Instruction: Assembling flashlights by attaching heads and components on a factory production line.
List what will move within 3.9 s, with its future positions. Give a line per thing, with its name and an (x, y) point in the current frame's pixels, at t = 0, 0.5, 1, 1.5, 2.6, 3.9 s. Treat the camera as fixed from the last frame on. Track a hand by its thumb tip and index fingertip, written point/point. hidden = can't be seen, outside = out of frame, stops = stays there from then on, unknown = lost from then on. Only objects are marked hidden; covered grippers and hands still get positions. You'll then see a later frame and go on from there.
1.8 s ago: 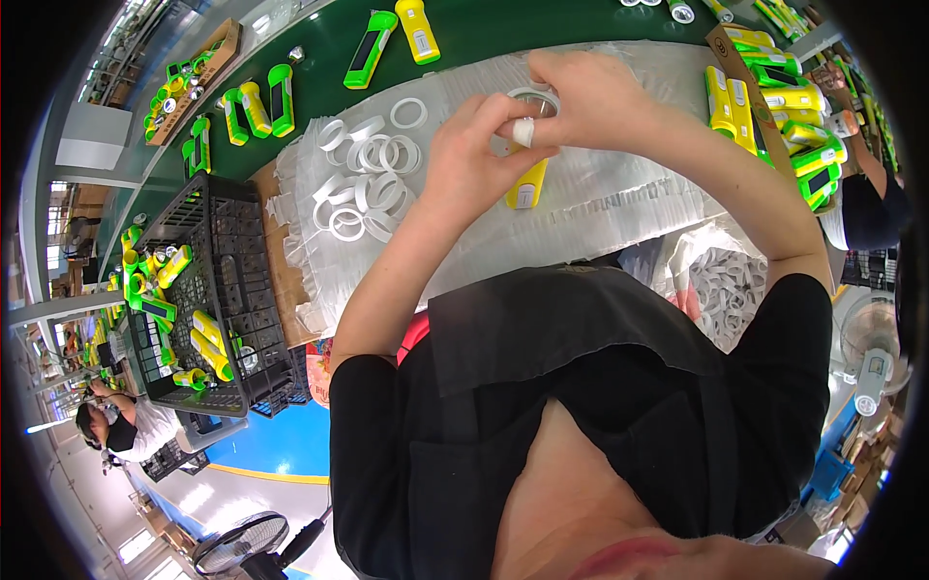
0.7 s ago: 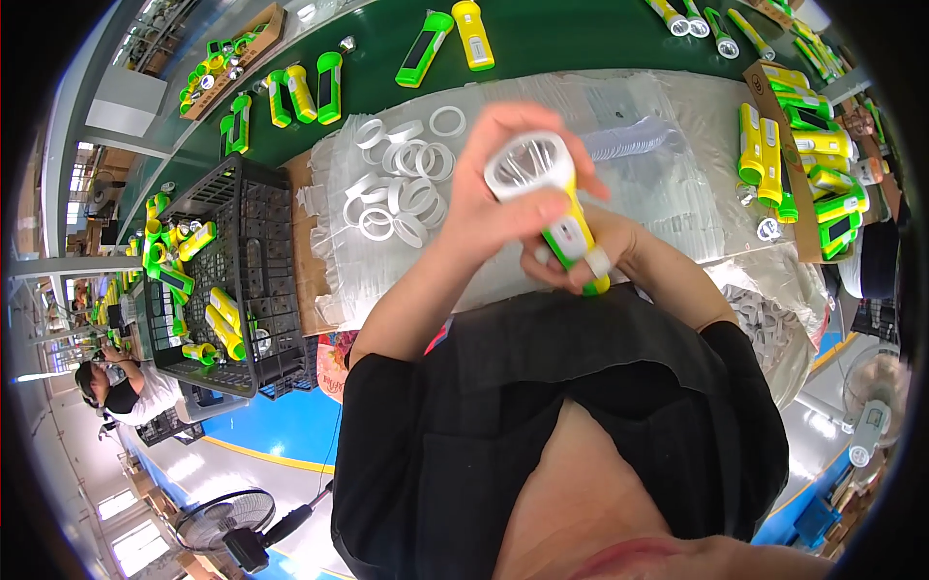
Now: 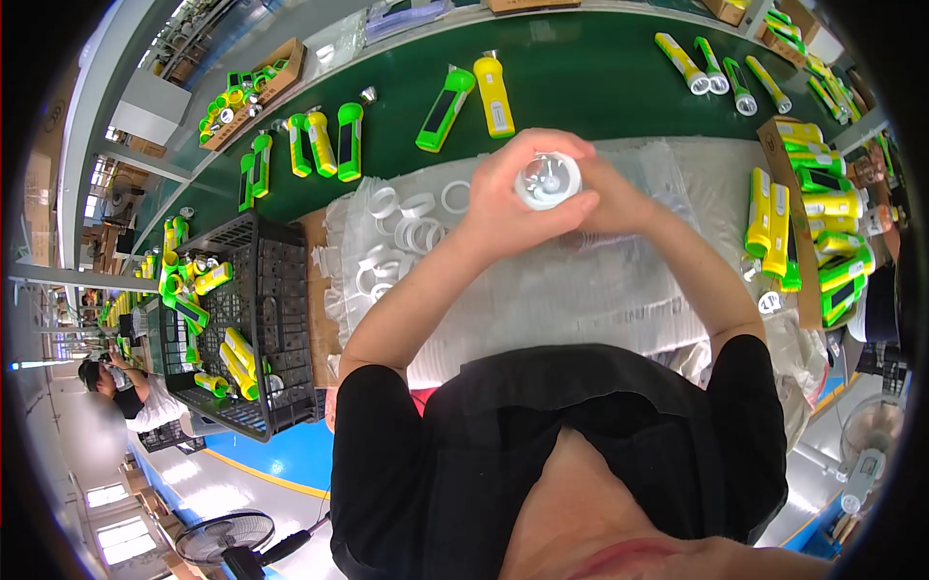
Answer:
yellow and green flashlight: (549, 183) (632, 55) (701, 85) stops
yellow and green flashlight: (493, 96) (518, 104) (568, 290) (564, 348) (545, 330) (540, 278)
white plastic ring: (547, 180) (635, 137) (710, 105) stops
white plastic ring: (459, 197) (459, 197) (459, 197) (459, 197) (459, 197) (539, 228)
left hand: (590, 196)/(577, 153) (531, 126)/(527, 95) (530, 186)/(551, 156) (558, 294)/(584, 277) (516, 284)/(543, 251) (537, 266)/(532, 225)
right hand: (556, 212)/(540, 173) (630, 69)/(624, 51) (556, 272)/(529, 231) (544, 295)/(530, 267) (527, 282)/(510, 268) (557, 236)/(551, 192)

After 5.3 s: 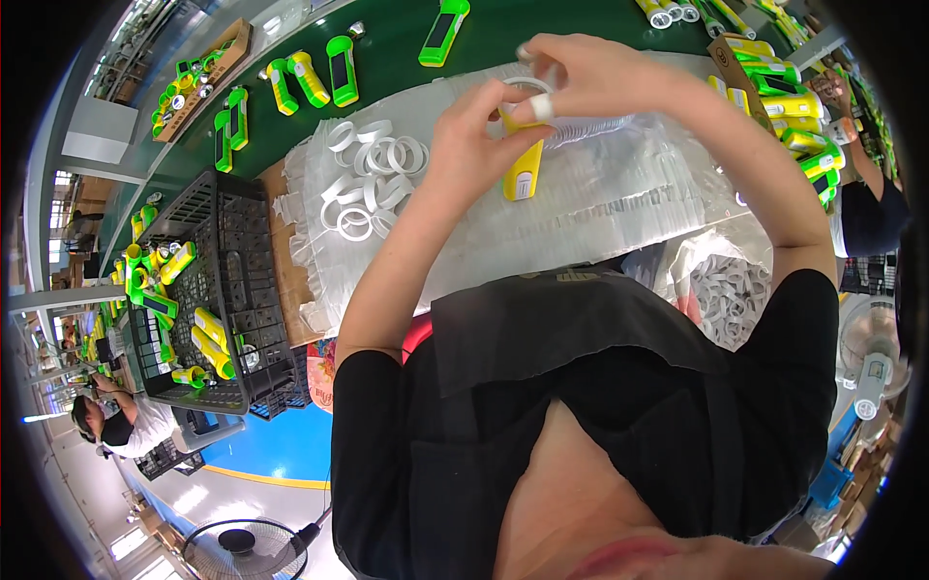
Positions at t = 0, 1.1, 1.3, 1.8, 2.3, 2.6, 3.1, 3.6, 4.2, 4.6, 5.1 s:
yellow and green flashlight: (524, 152) (547, 159) (521, 46) outside outside stops
yellow and green flashlight: (444, 30) (444, 30) (444, 30) outside outside (574, 149) (563, 209) (587, 178) (657, 136) (612, 147) (456, 104)
white plastic ring: (524, 96) (592, 122) (547, 33) outside outside stops
left hand: (548, 129)/(528, 99) (543, 193)/(558, 140) (510, 76)/(506, 34) (484, 45)/(462, 3) (512, 70)/(501, 44) (503, 105)/(521, 104) (488, 158)/(506, 144) (502, 136)/(529, 141) (544, 148)/(528, 107) (545, 162)/(552, 123) (450, 120)/(457, 88)
right hand: (532, 112)/(554, 76) (571, 107)/(552, 81) (536, 16)/(536, 27) outside (529, 68)/(511, 70) (515, 194)/(488, 169) (519, 226)/(496, 197) (529, 189)/(511, 170) (606, 137)/(575, 128) (558, 158)/(536, 144) (479, 129)/(458, 117)

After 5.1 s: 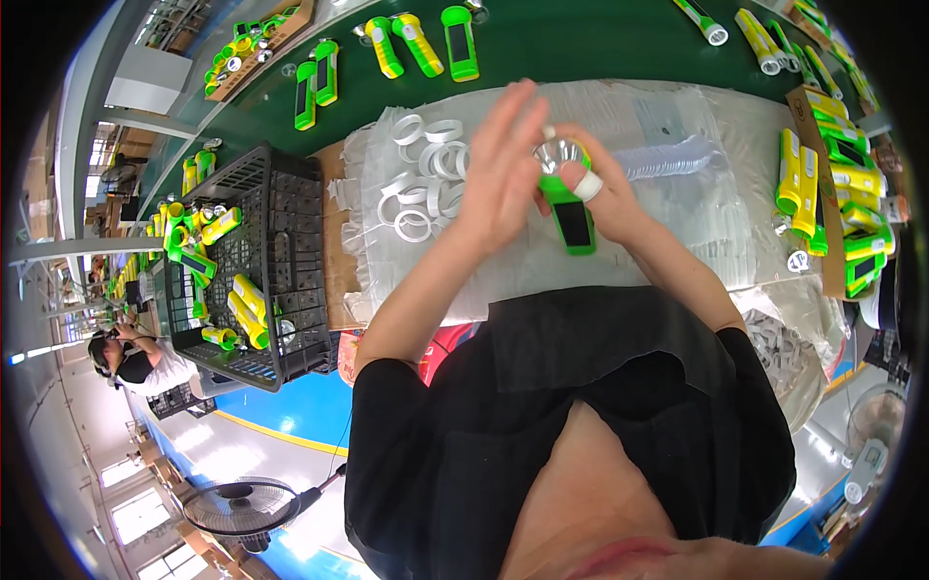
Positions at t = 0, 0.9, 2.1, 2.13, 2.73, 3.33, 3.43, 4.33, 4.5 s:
yellow and green flashlight: (566, 200) (558, 169) (581, 176) (581, 176) (586, 177) (606, 80) (592, 51) (715, 16) (715, 16)
yellow and green flashlight: (460, 42) (460, 42) (460, 42) (460, 42) (460, 42) (460, 42) (460, 42) (608, 179) (598, 237)
white plastic ring: hidden (533, 119) (592, 137) (592, 135) (597, 134) (639, 61) (622, 37) (729, 31) (729, 31)
left hand: (528, 143)/(540, 108) (538, 157)/(528, 125) (599, 169)/(585, 130) (599, 167)/(585, 127) (600, 156)/(589, 122) (593, 128)/(600, 83) (581, 79)/(577, 36) (548, 105)/(539, 76) (569, 124)/(590, 99)
right hand: (557, 158)/(536, 138) (531, 140)/(516, 109) (607, 157)/(605, 120) (603, 160)/(606, 121) (604, 151)/(601, 109) (629, 71)/(619, 60) (616, 29)/(613, 26) (621, 133)/(583, 123) (609, 196)/(565, 180)

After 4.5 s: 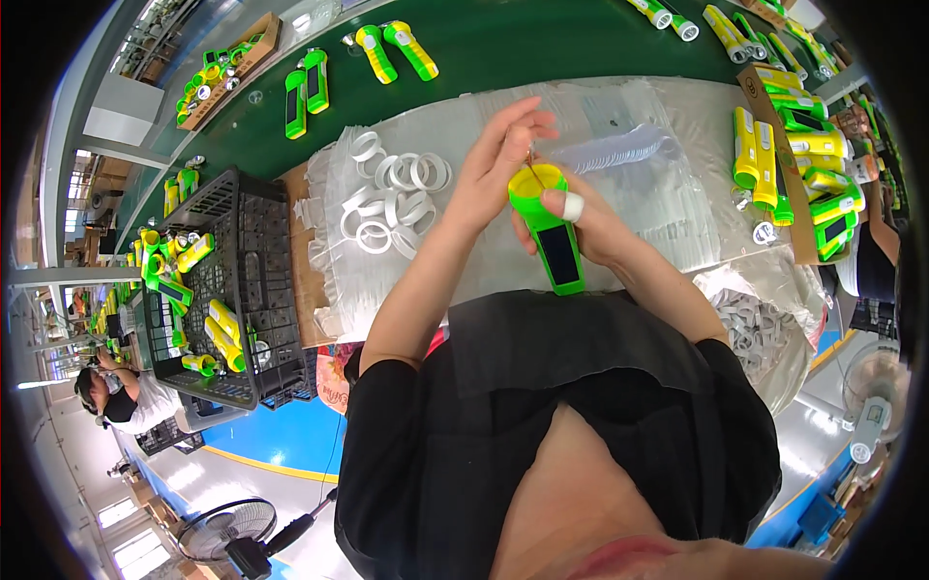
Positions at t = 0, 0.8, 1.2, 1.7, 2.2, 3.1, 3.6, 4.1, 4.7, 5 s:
yellow and green flashlight: (549, 229) (620, 226) (602, 230) (537, 224) (482, 148) (502, 152) (520, 160) (521, 165) stops
white plastic ring: hidden hidden hidden hidden (366, 146) (470, 112) (526, 119) stops
left hand: (509, 124)/(531, 100) (569, 172)/(556, 133) (558, 182)/(568, 145) (504, 193)/(534, 159) (386, 135)/(358, 108) (483, 153)/(480, 123) (540, 155)/(530, 119) (542, 145)/(523, 113) (546, 148)/(527, 115) (546, 144)/(532, 102)
right hand: (551, 186)/(512, 179) (627, 162)/(596, 152) (584, 179)/(561, 168) (511, 200)/(493, 187) (471, 138)/(462, 116) (489, 116)/(468, 86) (552, 140)/(537, 107) (527, 126)/(553, 88) (529, 125)/(550, 89) (523, 115)/(539, 91)

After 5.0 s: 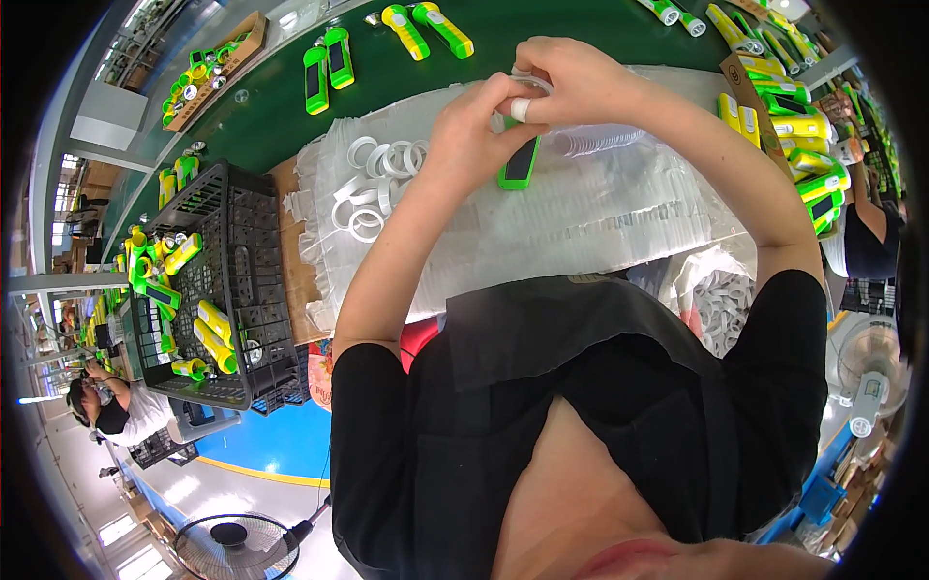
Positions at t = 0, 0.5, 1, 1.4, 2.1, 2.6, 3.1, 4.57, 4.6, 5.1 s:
yellow and green flashlight: (520, 146) (535, 74) (571, 4) (619, 7) stops
yellow and green flashlight: (443, 30) (443, 30) (451, 17) (507, 23) (577, 219) (605, 207) (607, 201) (511, 139) (514, 138) (534, 142)
white plastic ring: (525, 96) (570, 31) outside (637, 12) stops
white plastic ring: hidden hidden hidden hidden hidden hidden hidden (484, 95) (485, 94) (529, 96)
left hand: (540, 129)/(527, 88) (538, 120)/(526, 92) (498, 50)/(478, 30) (532, 94)/(523, 72) (505, 130)/(541, 136) (546, 138)/(550, 114) (548, 163)/(557, 135) (492, 142)/(477, 117) (493, 142)/(478, 116) (528, 146)/(517, 104)
right hand: (518, 100)/(533, 79) (557, 48)/(547, 45) outside/(606, 10) (568, 19)/(568, 34) (552, 193)/(519, 182) (588, 157)/(560, 147) (571, 178)/(550, 162) (481, 132)/(476, 99) (482, 131)/(476, 99) (537, 125)/(523, 87)

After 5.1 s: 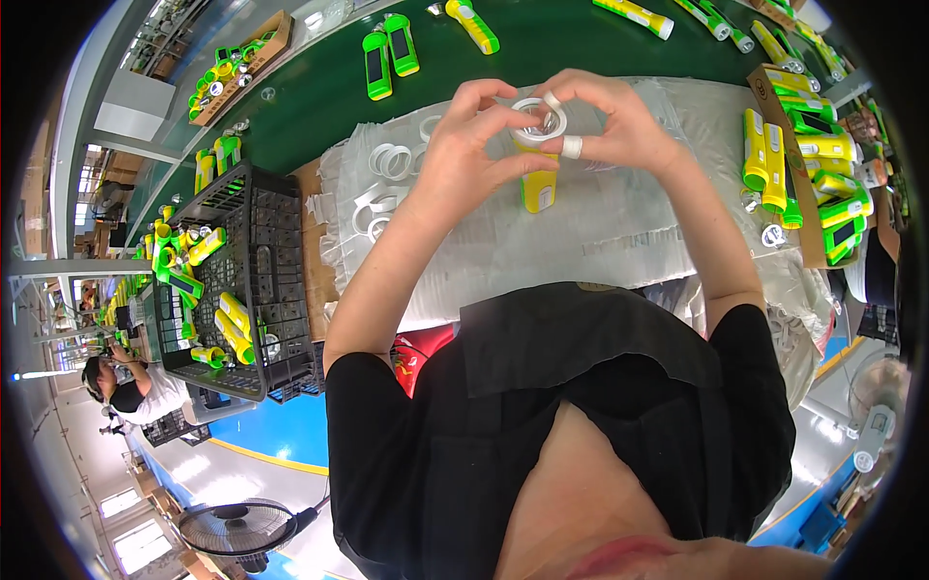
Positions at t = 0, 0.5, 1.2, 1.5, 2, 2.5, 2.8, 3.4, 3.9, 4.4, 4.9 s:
yellow and green flashlight: (539, 168) (530, 173) (527, 205) (529, 203) (529, 140) outside outside stops
yellow and green flashlight: (472, 26) (472, 26) (472, 26) (472, 26) (472, 26) (492, 11) (515, 27) (578, 219) (591, 237) (618, 224) (576, 229)
white plastic ring: (537, 119) (541, 122) (541, 130) (538, 134) (584, 90) outside (632, 3) stops
left hand: (544, 161)/(533, 119) (565, 150)/(545, 119) (569, 142)/(549, 114) (569, 142)/(553, 112) (550, 212)/(575, 140) (544, 42)/(519, 12) (548, 60)/(532, 42) (537, 123)/(564, 133) (581, 184)/(591, 147) (564, 160)/(560, 124) (541, 207)/(562, 172)
right hand: (553, 140)/(540, 101) (560, 141)/(564, 110) (547, 120)/(574, 83) (553, 129)/(558, 91) (598, 160)/(574, 103) (614, 1)/(623, 1) (580, 23)/(595, 24) (587, 189)/(531, 189) (578, 180)/(556, 171) (610, 176)/(582, 163) (550, 203)/(532, 188)

